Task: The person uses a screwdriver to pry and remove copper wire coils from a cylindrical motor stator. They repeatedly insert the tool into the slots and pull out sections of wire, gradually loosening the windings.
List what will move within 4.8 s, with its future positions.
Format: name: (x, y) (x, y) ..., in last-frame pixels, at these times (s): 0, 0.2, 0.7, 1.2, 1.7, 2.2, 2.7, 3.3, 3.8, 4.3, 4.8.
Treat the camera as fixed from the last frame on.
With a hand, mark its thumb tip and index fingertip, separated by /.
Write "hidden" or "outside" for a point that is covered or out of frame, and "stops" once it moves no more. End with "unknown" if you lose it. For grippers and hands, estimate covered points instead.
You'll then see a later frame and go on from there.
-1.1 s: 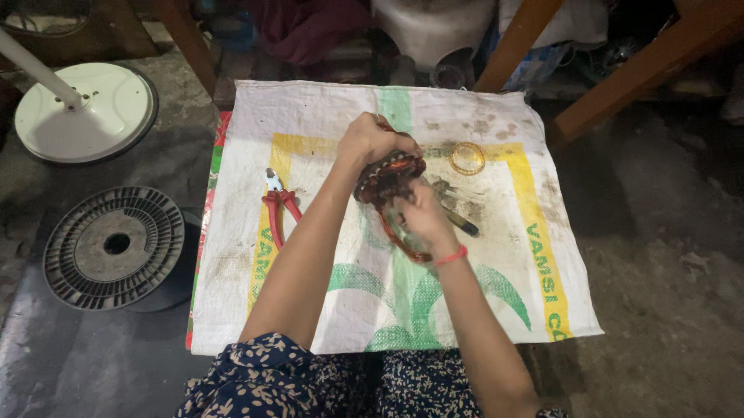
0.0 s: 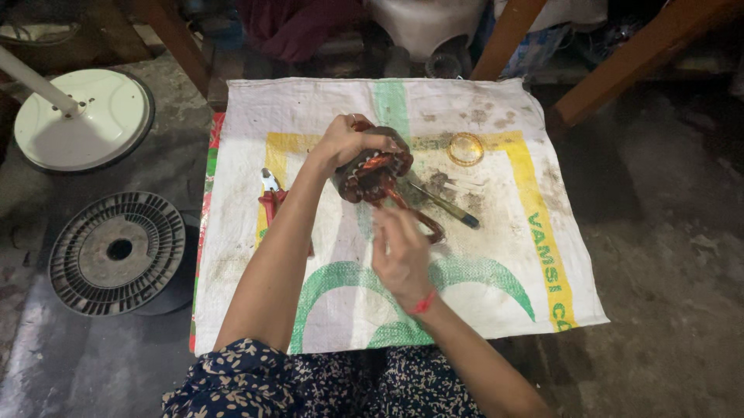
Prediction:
right hand: (376, 223)/(375, 209) (368, 213)/(374, 195) (370, 205)/(374, 198) (375, 202)/(377, 194) (372, 204)/(372, 200) (369, 206)/(374, 195) (374, 207)/(375, 191) (370, 202)/(374, 191) (371, 205)/(373, 194) stops

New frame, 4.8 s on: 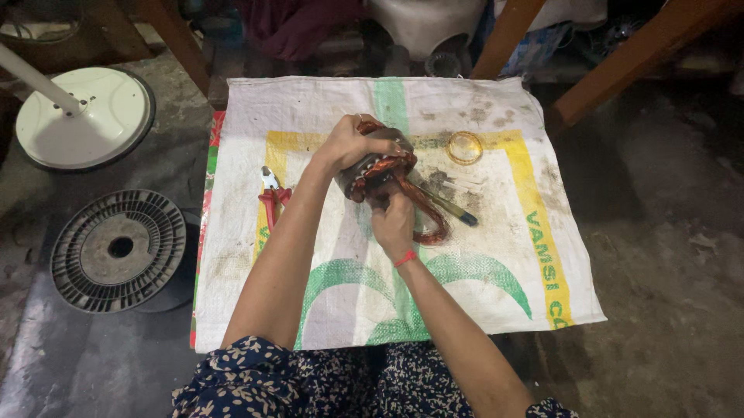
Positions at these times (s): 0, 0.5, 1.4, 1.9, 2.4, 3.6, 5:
copper wire coil loop: (429, 216) (429, 216) (428, 214) (427, 215) (427, 215) (389, 213) (408, 210)
left hand: (394, 153)/(385, 136) (392, 152)/(386, 137) (392, 151)/(386, 137) (391, 154)/(385, 137) (391, 152)/(385, 134) (393, 151)/(387, 135) (383, 142)/(380, 132)
right hand: (377, 205)/(375, 192) (378, 201)/(377, 190) (373, 194)/(379, 183) (374, 202)/(376, 191) (374, 198)/(372, 181) (398, 189)/(409, 175) (419, 203)/(421, 205)

